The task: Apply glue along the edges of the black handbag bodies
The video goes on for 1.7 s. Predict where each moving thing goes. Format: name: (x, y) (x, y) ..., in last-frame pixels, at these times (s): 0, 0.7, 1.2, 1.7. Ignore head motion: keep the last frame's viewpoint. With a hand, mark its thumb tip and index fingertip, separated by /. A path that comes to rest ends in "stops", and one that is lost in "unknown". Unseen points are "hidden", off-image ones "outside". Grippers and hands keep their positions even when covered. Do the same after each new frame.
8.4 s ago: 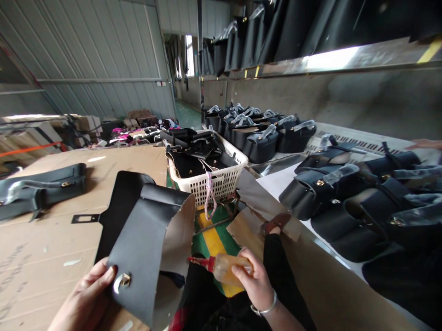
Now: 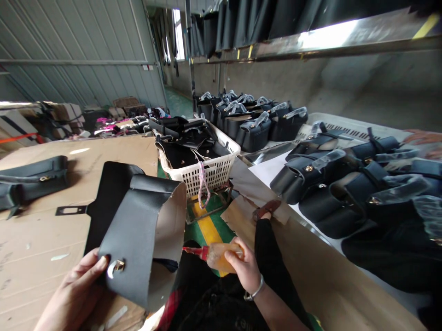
glue squeeze bottle with red nozzle: (218, 257) (219, 272) stops
right hand: (226, 251)/(230, 249) (227, 264)/(230, 256) (225, 268)/(228, 266) (225, 267)/(229, 262)

